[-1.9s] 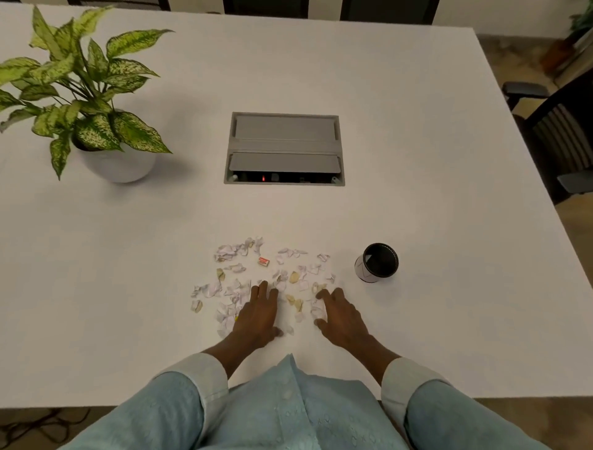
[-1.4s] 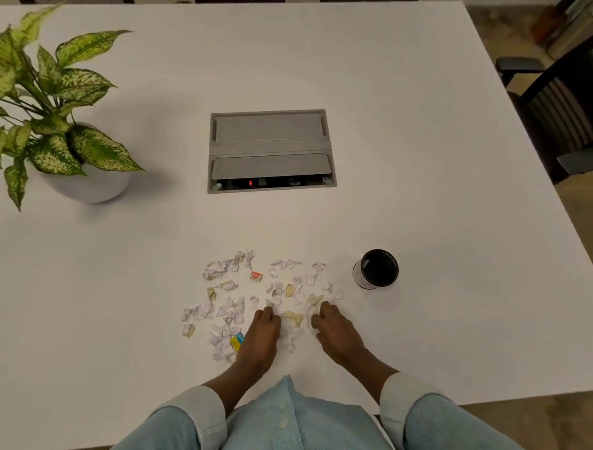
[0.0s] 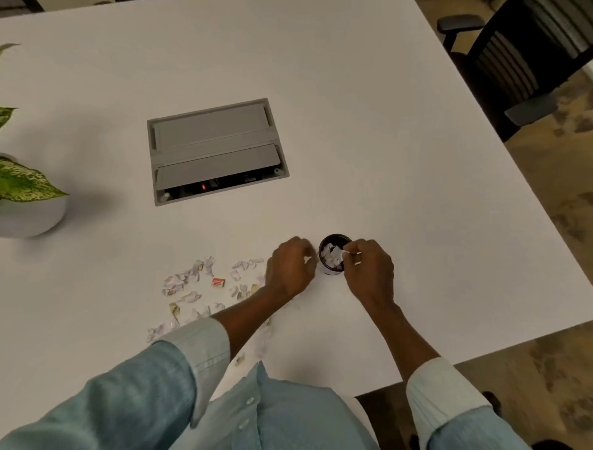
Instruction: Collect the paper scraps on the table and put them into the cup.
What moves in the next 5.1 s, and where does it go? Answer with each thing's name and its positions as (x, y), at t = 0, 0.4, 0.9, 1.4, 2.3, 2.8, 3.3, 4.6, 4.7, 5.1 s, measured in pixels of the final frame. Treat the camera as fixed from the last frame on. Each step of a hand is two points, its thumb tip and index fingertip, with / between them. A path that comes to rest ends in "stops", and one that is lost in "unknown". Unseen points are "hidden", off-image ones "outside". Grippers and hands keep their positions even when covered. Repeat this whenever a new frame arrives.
bunch of white and yellow paper scraps: (284, 296) (284, 296) (287, 297) (294, 296) (349, 255) hidden hidden hidden hidden hidden
bunch of white and yellow paper scraps: (262, 318) (262, 318) (260, 310) (268, 301) (333, 251) hidden hidden hidden hidden hidden
bunch of white and yellow paper scraps: (259, 289) (259, 289) (259, 289) (259, 289) (259, 289) (259, 289) hidden (329, 251) (336, 249) hidden
bunch of white paper scraps: hidden hidden (279, 273) (279, 273) (279, 273) (279, 273) (279, 273) (341, 251) (346, 249) hidden
left hand: (314, 257)/(312, 258) (275, 338)/(253, 296) (251, 341)/(258, 326) (270, 308)/(272, 306) (329, 246)/(333, 246) (264, 303)/(250, 280) (274, 309)/(260, 270) (322, 256)/(324, 259) (328, 255)/(330, 253) (299, 272)/(298, 264)
right hand: (348, 255)/(347, 251) (293, 309)/(295, 287) (284, 311)/(282, 298) (296, 296)/(292, 292) (353, 254)/(346, 249) (293, 302)/(295, 285) (284, 305)/(287, 270) (346, 256)/(345, 250) (350, 256)/(349, 248) (329, 262)/(326, 255)

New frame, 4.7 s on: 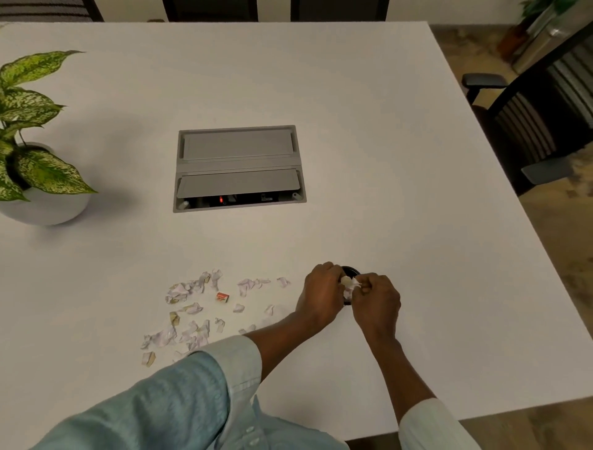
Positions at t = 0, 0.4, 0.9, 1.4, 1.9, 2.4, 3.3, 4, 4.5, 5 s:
bunch of white paper scraps: hidden hidden (249, 337) (250, 323) (277, 307) (334, 279) hidden hidden hidden hidden
bunch of white paper scraps: hidden hidden (268, 323) (271, 321) (305, 305) (348, 279) hidden hidden hidden hidden
bunch of white paper scraps: (251, 285) (251, 285) (251, 285) (251, 285) (251, 285) (251, 285) (251, 285) (251, 299) (284, 297) (342, 277)
small white paper scrap: (284, 282) (284, 282) (284, 282) (284, 282) (284, 282) (284, 282) hidden (279, 328) (305, 304) (357, 280)
left hand: (338, 287)/(340, 285) (306, 300)/(306, 292) (260, 369)/(237, 321) (251, 327)/(254, 318) (281, 306)/(279, 307) (335, 278)/(334, 278) (252, 319)/(240, 278) (239, 315)/(251, 309) (281, 299)/(283, 298) (342, 276)/(340, 277)
right hand: (359, 291)/(359, 282) (338, 295)/(336, 287) (276, 342)/(285, 305) (270, 322)/(269, 319) (303, 307)/(299, 304) (352, 285)/(351, 275) (282, 302)/(281, 277) (277, 336)/(276, 324) (311, 307)/(302, 303) (362, 284)/(357, 272)

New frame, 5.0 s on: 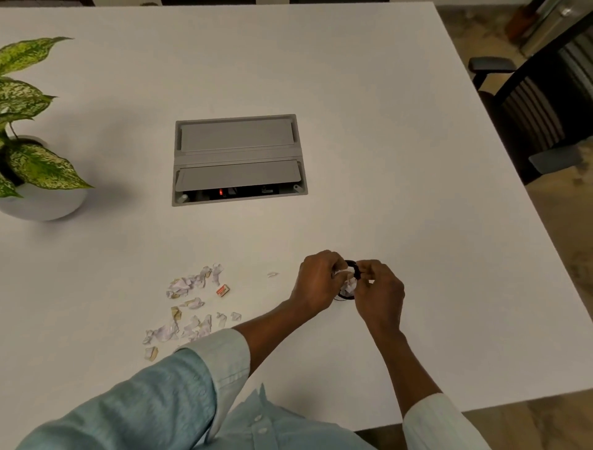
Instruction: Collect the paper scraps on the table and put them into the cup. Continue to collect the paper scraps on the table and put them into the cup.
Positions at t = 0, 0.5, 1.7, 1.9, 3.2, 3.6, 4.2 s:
small white paper scrap: (272, 275) (272, 275) (272, 275) (272, 275) (270, 274) (286, 285) (336, 283)
left hand: (344, 271)/(342, 272) (267, 316)/(257, 290) (262, 335)/(254, 290) (261, 334)/(254, 290) (260, 331)/(251, 288) (260, 330)/(251, 287) (262, 334)/(252, 290)
right hand: (365, 279)/(360, 266) (314, 313)/(309, 301) (301, 318)/(301, 319) (321, 297)/(321, 293) (281, 277)/(273, 276) (291, 285)/(286, 285) (339, 292)/(332, 286)

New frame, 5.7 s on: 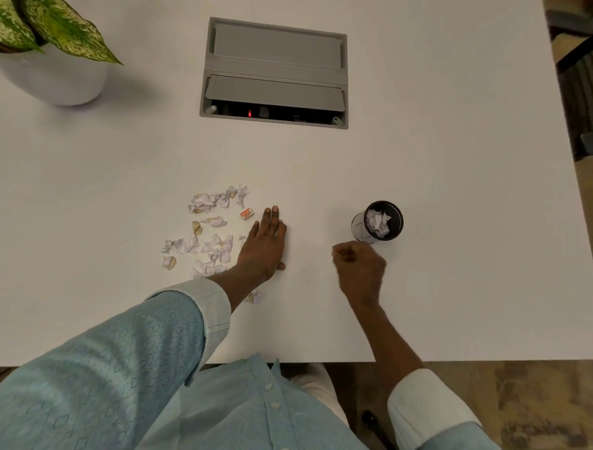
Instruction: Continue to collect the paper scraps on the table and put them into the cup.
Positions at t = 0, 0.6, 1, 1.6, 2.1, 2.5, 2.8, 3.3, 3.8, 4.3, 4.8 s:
blue and yellow wrapper with scraps: (222, 277) (222, 277) (222, 277) (222, 277) (231, 279) (293, 254) (372, 221) hidden hidden hidden hidden
small white paper scrap: (336, 251) (382, 218) hidden hidden hidden hidden hidden hidden hidden hidden hidden
crumpled white and yellow paper scrap: (254, 297) (254, 297) (254, 297) (254, 297) (269, 285) (338, 255) (393, 228) hidden hidden hidden hidden
left hand: (282, 263)/(278, 220) (282, 262)/(278, 220) (271, 273)/(274, 240) (229, 295)/(219, 270) (224, 295)/(225, 281) (292, 266)/(290, 253) (369, 230)/(366, 218) (387, 230)/(387, 211) (330, 265)/(318, 218) (304, 283)/(303, 224) (282, 263)/(277, 243)
right hand: (337, 255)/(335, 251) (394, 222)/(383, 216) (307, 266)/(300, 261) (240, 306)/(244, 284) (266, 290)/(264, 287) (334, 259)/(339, 254) (389, 230)/(396, 227) (408, 221)/(403, 211) (383, 234)/(379, 216) (355, 228)/(368, 216) (344, 230)/(347, 225)

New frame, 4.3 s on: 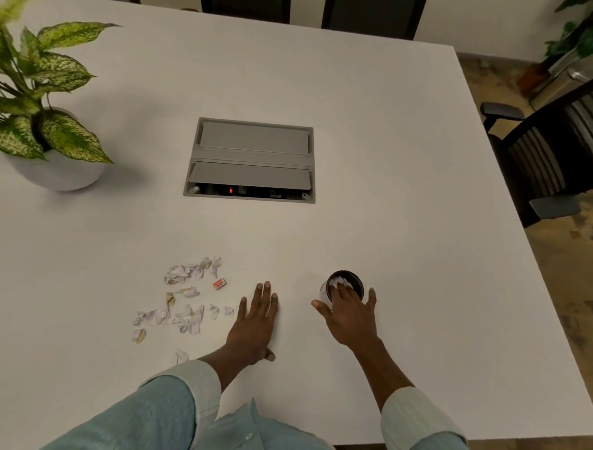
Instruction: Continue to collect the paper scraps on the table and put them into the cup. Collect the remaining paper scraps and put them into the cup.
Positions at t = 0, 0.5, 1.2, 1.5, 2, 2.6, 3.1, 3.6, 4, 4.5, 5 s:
small orange wrapper: (220, 283) (220, 283) (220, 283) (216, 291) (226, 309) (310, 299) hidden hidden hidden hidden hidden
bunch of white paper scraps: (189, 318) (189, 318) (189, 318) (194, 312) (195, 312) (279, 294) (347, 286) hidden hidden hidden hidden
left hand: (273, 353)/(272, 292) (249, 333)/(246, 313) (201, 329)/(160, 296) (202, 325)/(180, 288) (188, 323)/(197, 318) (282, 294)/(284, 293) (346, 294)/(346, 283) (317, 301)/(313, 279) (277, 348)/(273, 291) (270, 354)/(271, 293) (269, 354)/(272, 293)
right hand: (317, 298)/(332, 284) (304, 301)/(307, 296) (212, 323)/(225, 279) (208, 314)/(211, 288) (225, 312)/(219, 309) (300, 301)/(305, 295) (356, 294)/(359, 284) (351, 299)/(348, 284) (324, 305)/(334, 289) (330, 316)/(324, 313) (323, 359)/(317, 330)

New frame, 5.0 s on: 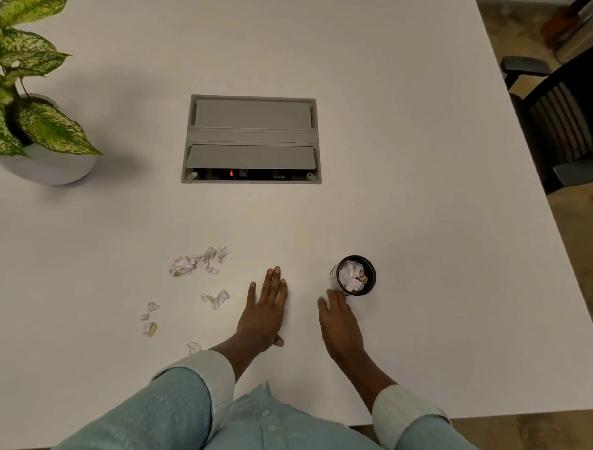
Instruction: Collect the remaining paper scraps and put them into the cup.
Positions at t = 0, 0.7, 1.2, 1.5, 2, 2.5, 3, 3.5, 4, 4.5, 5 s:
crumpled white paper scrap: (194, 348) (194, 348) (194, 348) (194, 348) (194, 348) (195, 348) (206, 352) (318, 285) (354, 273) hidden hidden
crumpled white and yellow paper scrap: (216, 299) (216, 299) (216, 299) (216, 299) (216, 299) (217, 310) (257, 322) (355, 280) (361, 272) hidden hidden
left hand: (280, 342)/(280, 281) (282, 338)/(279, 279) (272, 327)/(267, 293) (222, 353)/(202, 332) (205, 368)/(184, 345) (190, 361)/(196, 360) (206, 355)/(207, 358) (322, 290)/(318, 288) (348, 281)/(352, 278) (197, 351)/(203, 324) (206, 375)/(189, 330)
right hand: (335, 345)/(329, 317) (358, 283)/(354, 286) (342, 295)/(338, 290) (274, 323)/(269, 313) (224, 313)/(205, 292) (236, 329)/(225, 331) (248, 326)/(248, 329) (350, 284)/(351, 285) (373, 271)/(369, 266) (305, 310)/(294, 307) (231, 354)/(220, 343)

